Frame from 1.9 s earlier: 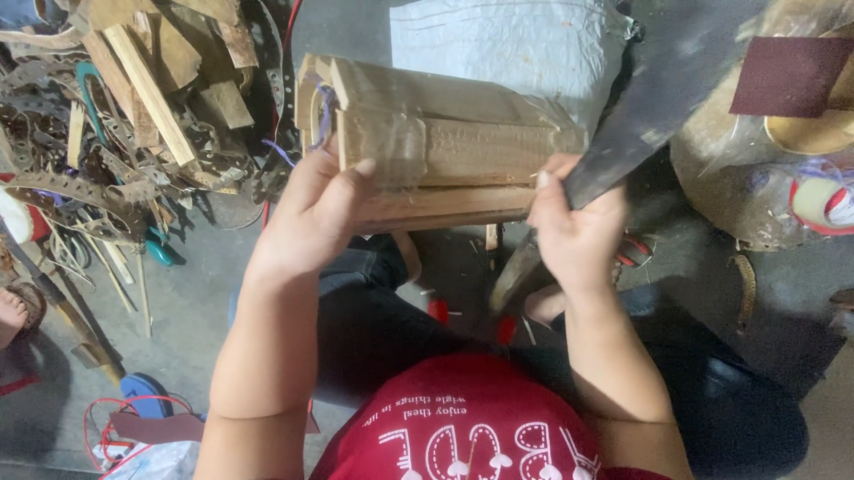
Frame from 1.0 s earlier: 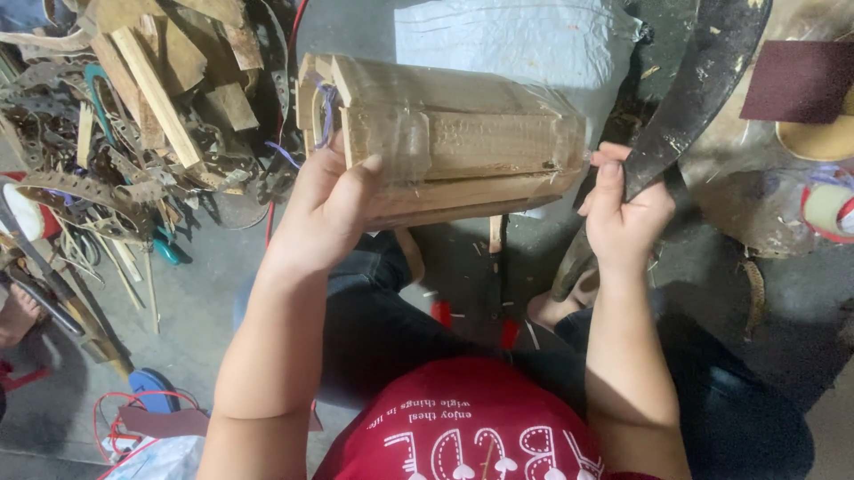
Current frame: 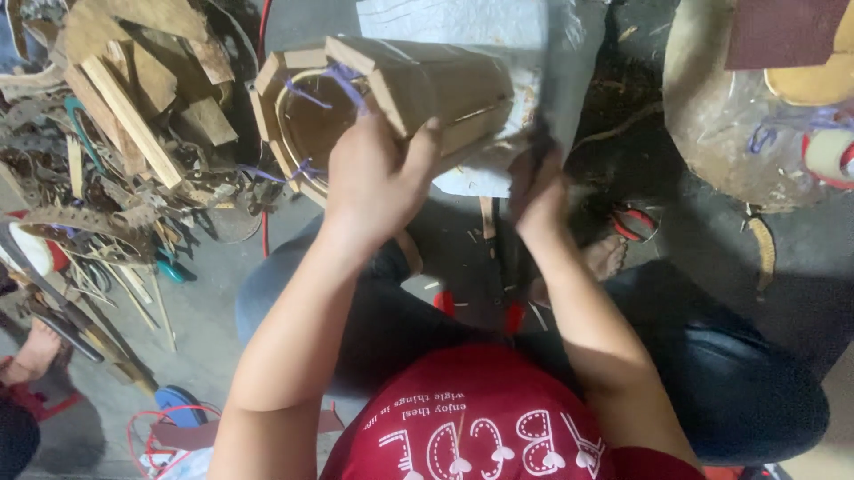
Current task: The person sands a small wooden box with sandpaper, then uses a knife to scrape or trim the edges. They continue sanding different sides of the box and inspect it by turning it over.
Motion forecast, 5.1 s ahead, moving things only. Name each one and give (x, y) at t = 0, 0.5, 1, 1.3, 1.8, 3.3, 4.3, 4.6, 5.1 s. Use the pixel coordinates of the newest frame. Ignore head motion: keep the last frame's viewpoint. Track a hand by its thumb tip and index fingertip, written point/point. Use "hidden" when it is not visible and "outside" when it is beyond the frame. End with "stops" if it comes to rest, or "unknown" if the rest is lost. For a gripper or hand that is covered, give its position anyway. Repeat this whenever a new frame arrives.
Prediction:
faceted wooden box: (387, 113) (457, 82) (470, 85) (478, 90) (475, 95) (476, 117) (439, 113) (421, 121) (441, 114)
large curved knife: (542, 107) (546, 119) (536, 112) (550, 113) (554, 116) (402, 256) stops
maroon sandpaper sheet with pale back: (782, 32) hidden hidden hidden hidden (789, 26) (717, 33) (444, 54) (472, 117)
left hand: (434, 127)/(407, 141) (507, 92)/(477, 96) (511, 100)/(485, 111) (530, 102)/(495, 113) (530, 107)/(498, 123) (406, 132)/(415, 115) (355, 97)/(375, 97) (358, 108)/(378, 102) (365, 96)/(380, 81)
right hand: (535, 151)/(542, 137) (506, 163)/(502, 153) (503, 155)/(501, 169) (503, 152)/(504, 155) (503, 155)/(506, 150) (729, 68)/(732, 63) (710, 20)/outside (434, 67)/(410, 61) (452, 148)/(445, 122)

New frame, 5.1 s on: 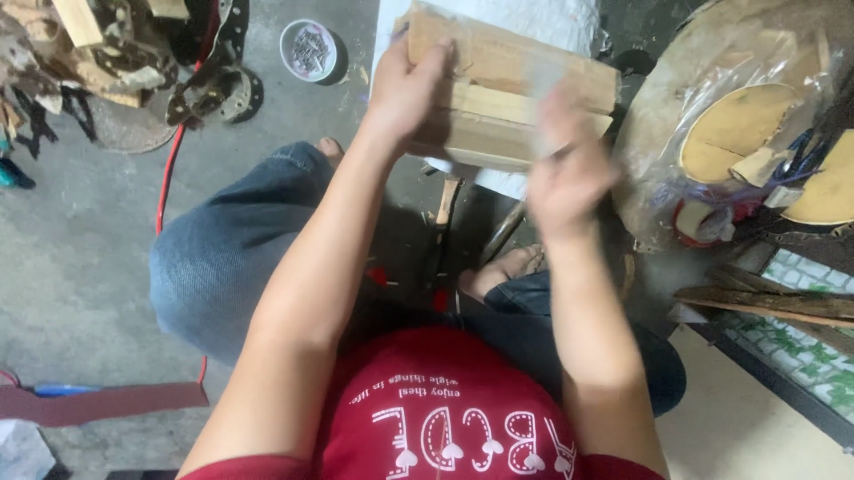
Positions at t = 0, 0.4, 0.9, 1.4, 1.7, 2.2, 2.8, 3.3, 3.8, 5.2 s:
maroon sandpaper sheet with pale back: (554, 104) (523, 99) (526, 91) (550, 80) (568, 62) (558, 79) (577, 34) (570, 43) (574, 43) (566, 135)
left hand: (448, 41)/(448, 32) (465, 49)/(462, 59) (467, 53)/(468, 72) (478, 62)/(474, 66) (485, 65)/(486, 74) (480, 64)/(482, 68) (484, 56)/(481, 61) stops
right hand: (548, 127)/(549, 100) (499, 133)/(498, 105) (495, 121)/(507, 87) (530, 101)/(542, 70) (545, 81)/(564, 58) (546, 103)/(550, 73) (560, 71)/(579, 30) (578, 64)/(592, 24) (549, 71)/(560, 43) (564, 168)/(571, 147)

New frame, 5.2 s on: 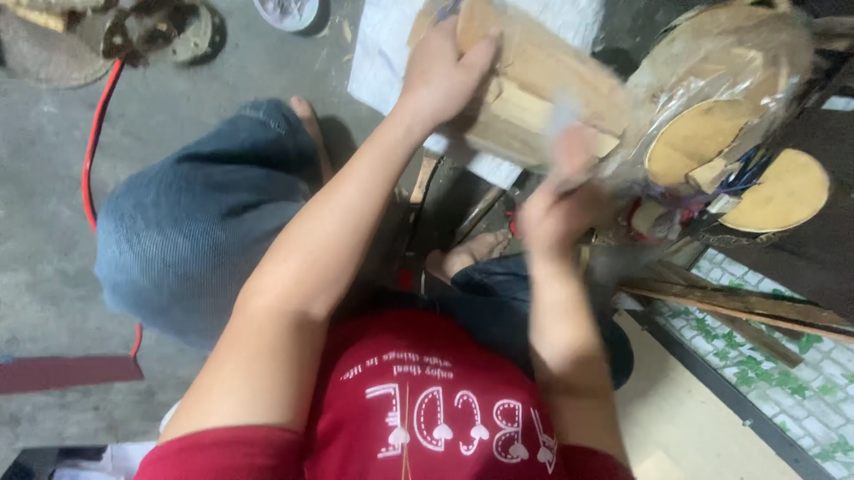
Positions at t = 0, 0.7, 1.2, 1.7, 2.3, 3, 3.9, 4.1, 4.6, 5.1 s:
maroon sandpaper sheet with pale back: (571, 131) (563, 29) (566, 38) (578, 29) (570, 46) (516, 138) (575, 47) (524, 140) (524, 125) (500, 134)
right hand: (567, 165)/(573, 143) (535, 56)/(550, 18) (541, 64)/(557, 38) (598, 37)/(564, 58) (549, 80)/(572, 50) (497, 165)/(499, 138) (561, 80)/(587, 52) (518, 167)/(515, 145) (506, 156)/(511, 131) (493, 167)/(491, 140)

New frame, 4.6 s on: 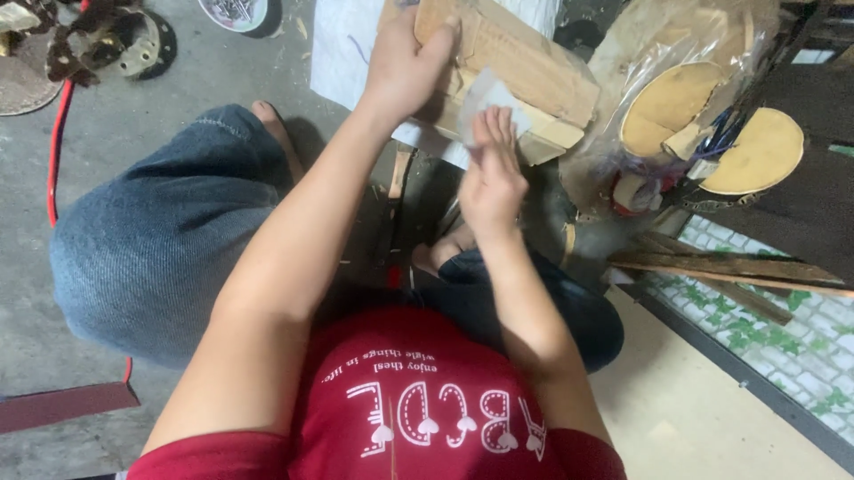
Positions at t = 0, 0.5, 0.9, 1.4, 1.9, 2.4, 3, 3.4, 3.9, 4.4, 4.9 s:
maroon sandpaper sheet with pale back: (490, 111) (464, 122) (497, 61) (489, 54) (492, 121) (559, 104) (570, 75) (480, 165) (493, 173) (486, 161) (500, 146)
left hand: (451, 20)/(449, 32) (454, 26)/(449, 36) (456, 30)/(450, 45) (451, 14)/(453, 24) (467, 33)/(465, 46) (469, 30)/(467, 31) (473, 37)/(476, 47) (470, 39)/(469, 43) (473, 39)/(471, 33) (468, 36)/(475, 45) (472, 33)/(474, 42)
right hand: (475, 144)/(477, 118) (461, 156)/(456, 129) (475, 98)/(482, 66) (485, 111)/(479, 67) (493, 156)/(485, 128) (557, 149)/(554, 155) (561, 126)/(582, 81) (481, 191)/(480, 169) (489, 193)/(495, 170) (490, 186)/(482, 163) (494, 178)/(493, 149)

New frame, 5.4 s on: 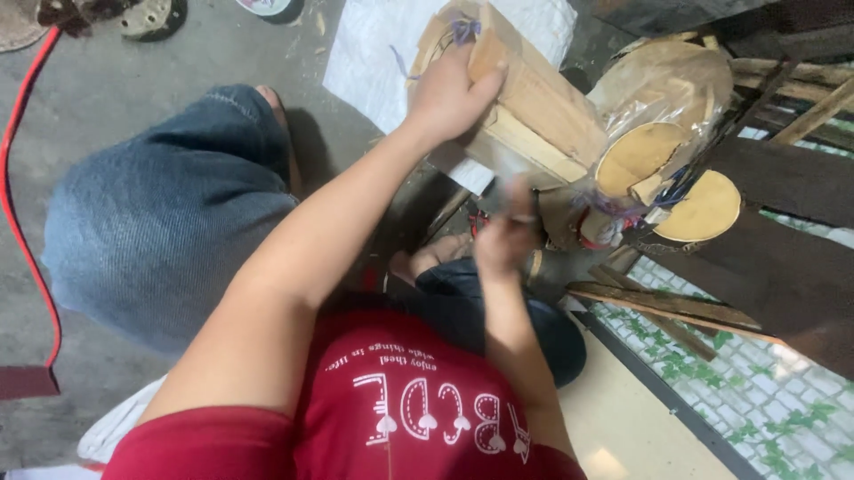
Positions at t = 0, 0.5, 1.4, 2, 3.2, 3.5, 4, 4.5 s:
maroon sandpaper sheet with pale back: (512, 176) (583, 141) (500, 150) (488, 175) (607, 146) (521, 142) (523, 113) (559, 115)
right hand: (511, 203)/(519, 180) (567, 174)/(577, 150) (484, 176)/(486, 153) (488, 210)/(485, 187) (596, 176)/(607, 145) (499, 171)/(517, 145) (500, 149)/(509, 119) (533, 144)/(553, 116)

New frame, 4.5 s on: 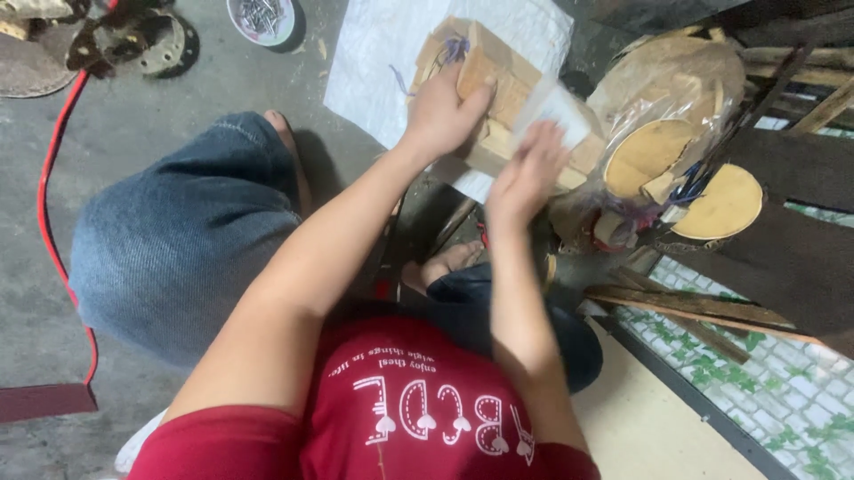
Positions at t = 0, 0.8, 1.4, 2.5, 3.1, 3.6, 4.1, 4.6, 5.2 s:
maroon sandpaper sheet with pale back: (550, 120) (530, 190) (586, 95) (601, 103) (576, 71) (589, 95) (593, 99) (578, 131) (551, 242)
left hand: (489, 80)/(484, 88) (490, 82)/(482, 82) (490, 83)/(484, 85) (490, 78)/(487, 88) (491, 79)/(485, 87) (495, 77)/(488, 83) (495, 78)/(487, 83) (494, 78)/(493, 85) (499, 79)/(505, 80)
right hand: (526, 150)/(544, 122) (526, 215)/(534, 194) (566, 124)/(573, 106) (577, 136)/(598, 112) (566, 116)/(595, 84) (564, 120)/(595, 97) (570, 129)/(587, 111) (568, 172)/(574, 134) (565, 246)/(578, 236)

